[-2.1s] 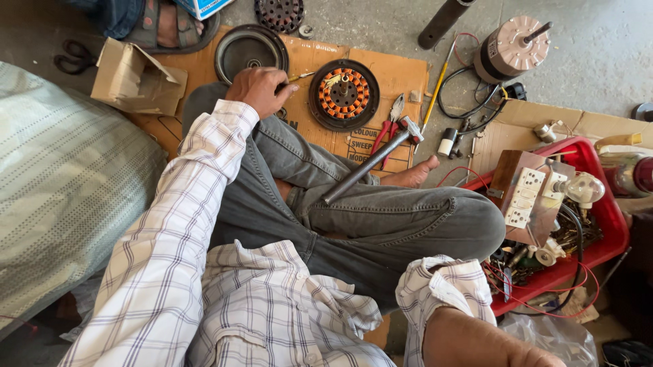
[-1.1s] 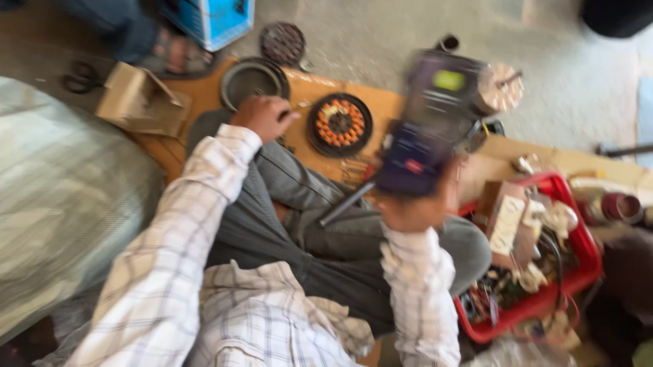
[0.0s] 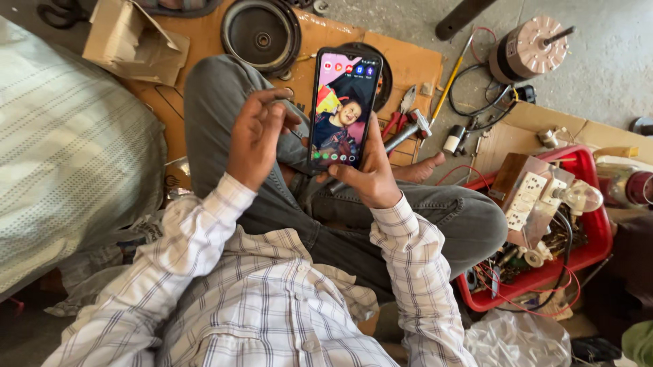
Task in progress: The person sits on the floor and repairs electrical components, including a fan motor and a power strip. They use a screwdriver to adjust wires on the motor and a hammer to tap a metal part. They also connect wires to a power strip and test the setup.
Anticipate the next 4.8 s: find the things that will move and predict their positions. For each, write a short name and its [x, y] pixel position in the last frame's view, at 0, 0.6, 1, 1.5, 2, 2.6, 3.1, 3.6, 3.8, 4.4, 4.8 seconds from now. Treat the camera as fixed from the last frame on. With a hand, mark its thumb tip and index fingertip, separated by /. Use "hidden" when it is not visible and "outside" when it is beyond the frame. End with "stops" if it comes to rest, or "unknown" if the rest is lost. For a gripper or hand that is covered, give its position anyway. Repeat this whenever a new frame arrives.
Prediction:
black smartphone: [343, 110] [326, 107] [286, 134] [151, 166] [198, 228] hidden hidden hidden hidden hidden hidden
cream fan motor with blue shaft: hidden hidden hidden hidden outside outside [359, 31] [339, 33] [328, 35] [309, 13] [381, 41]
black motor cable with colored wire ends: hidden hidden hidden hidden hidden hidden outside outside outside [273, 12] [344, 30]
left hand: [279, 106]/[288, 95] [275, 109]/[287, 79] [296, 143]/[252, 86] [183, 194]/[130, 135] [198, 243]/[195, 201] outside [311, 13]/[353, 18] outside outside [275, 12]/[308, 2] [347, 47]/[379, 48]
right hand: [332, 169]/[354, 99] [339, 134]/[341, 98] [305, 157]/[302, 126] [270, 157]/[259, 137] outside outside [375, 16]/outside [378, 6]/[377, 2] outside [324, 27]/outside [441, 19]/[429, 28]

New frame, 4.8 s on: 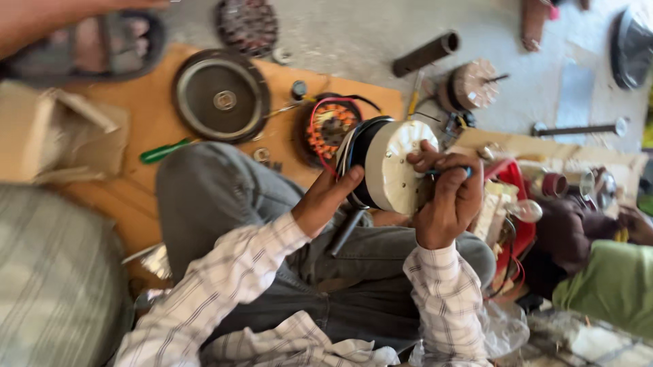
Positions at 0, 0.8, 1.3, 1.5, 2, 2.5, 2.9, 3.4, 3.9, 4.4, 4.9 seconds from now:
cream fan motor with blue shaft: [390, 165] [464, 191] [463, 202] [431, 205] [334, 188] [327, 198] [325, 191] [326, 191] [319, 201] [363, 238] [364, 226]
black motor cable with colored wire ends: [349, 153] [443, 169] [429, 191] [396, 194] [325, 184] [321, 198] [319, 191] [319, 191] [310, 196] [357, 233] [369, 224]
left hand: [354, 168]/[371, 153] [433, 167]/[423, 162] [393, 165]/[400, 164] [364, 185]/[409, 194] [303, 214]/[312, 174] [294, 218]/[301, 171] [293, 211]/[304, 162] [290, 210]/[300, 163] [277, 213]/[296, 197] [331, 244]/[345, 206] [347, 251]/[335, 201]
right hand: [461, 171]/[441, 165] [503, 197]/[496, 193] [518, 218]/[497, 206] [485, 229]/[467, 220] [384, 222]/[387, 223] [371, 221]/[367, 218] [367, 230]/[370, 209] [373, 242]/[373, 209] [421, 206]/[378, 210] [387, 273]/[396, 273] [377, 238]/[392, 212]

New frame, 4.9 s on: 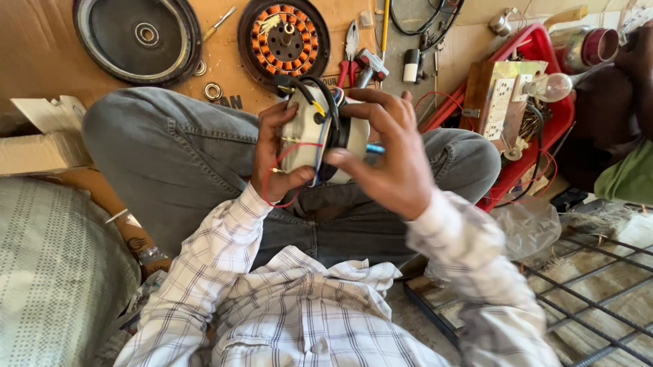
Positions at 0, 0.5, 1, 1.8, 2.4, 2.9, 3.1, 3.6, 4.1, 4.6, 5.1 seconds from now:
cream fan motor with blue shaft: [322, 138] [325, 141] [323, 133] [391, 117] [453, 113] [385, 108] [401, 78] outside outside [394, 1] [394, 1]
black motor cable with colored wire ends: [329, 133] [337, 136] [325, 137] [409, 138] [349, 58] [636, 52] [417, 92] [255, 152] [325, 147] [491, 111] [483, 117]
left hand: [311, 173]/[290, 111] [318, 185]/[299, 119] [290, 169]/[288, 110] [379, 163]/[373, 124] [356, 65]/[356, 56] outside outside [251, 166]/[278, 158] [333, 147]/[350, 135] [494, 98]/[496, 117] [476, 44]/[475, 57]
right hand: [334, 150]/[348, 109] [336, 166]/[351, 154] [325, 190]/[352, 106] [455, 151]/[412, 113] [537, 136]/[464, 93] [442, 147]/[411, 117] [443, 102]/[420, 88] [360, 33]/outside outside [567, 113]/[564, 93] [576, 144]/[575, 128]

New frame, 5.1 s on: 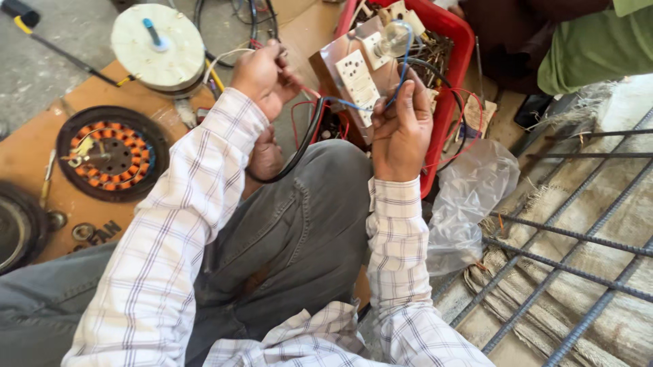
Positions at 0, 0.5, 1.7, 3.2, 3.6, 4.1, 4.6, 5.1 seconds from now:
black motor cable with colored wire ends: [318, 107] [315, 118] [298, 116] [280, 104] [277, 102] [279, 100] [268, 103] [282, 97]
left hand: [273, 38]/[281, 50] [260, 59]/[271, 55] [255, 71]/[267, 73] [244, 72]/[241, 72] [243, 73]/[239, 72] [247, 74]/[243, 73] [234, 71]/[229, 69] [249, 67]/[247, 66]
right hand: [412, 86]/[406, 68] [409, 90]/[411, 78] [371, 99]/[374, 91] [343, 52]/[348, 50] [338, 49]/[343, 46] [338, 57]/[334, 50] [335, 72]/[330, 67] [337, 54]/[341, 51]

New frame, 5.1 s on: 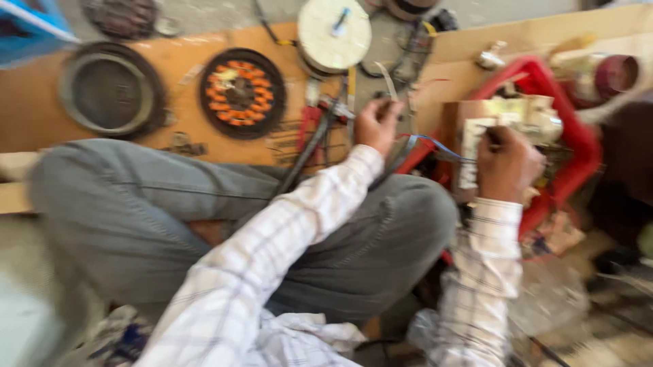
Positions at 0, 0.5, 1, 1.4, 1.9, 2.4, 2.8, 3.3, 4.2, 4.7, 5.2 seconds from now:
black motor cable with colored wire ends: [410, 143] [410, 142] [406, 149] [409, 150] [410, 157] [392, 125] [383, 120] [405, 144] stops
left hand: [396, 105]/[393, 103] [395, 107]/[392, 107] [395, 112]/[392, 111] [396, 112]/[393, 111] [395, 117]/[396, 118] [377, 87]/[372, 90] [367, 83]/[361, 84] [399, 114]/[398, 115] stops
right hand: [487, 134]/[491, 132] [485, 134]/[488, 131] [488, 136]/[492, 134] [487, 135]/[493, 132] [489, 149]/[500, 152] [454, 120]/[465, 118] [461, 109]/[470, 102] [503, 155]/[519, 140] [491, 152]/[501, 148] [486, 150]/[496, 150] [485, 150]/[494, 152]

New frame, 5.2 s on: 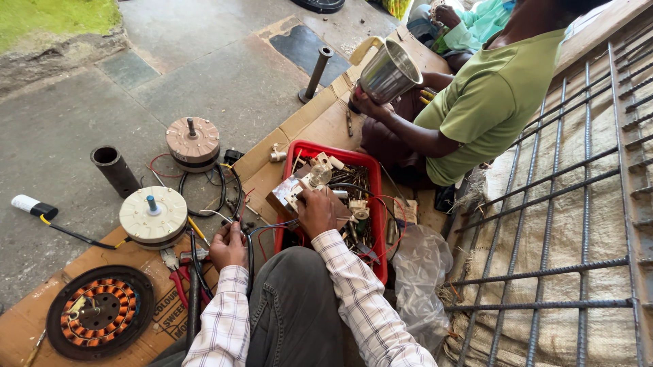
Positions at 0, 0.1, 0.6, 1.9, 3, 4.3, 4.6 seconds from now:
black motor cable with colored wire ends: [249, 236] [249, 235] [249, 235] [251, 237] [253, 239] [263, 240] [258, 241]

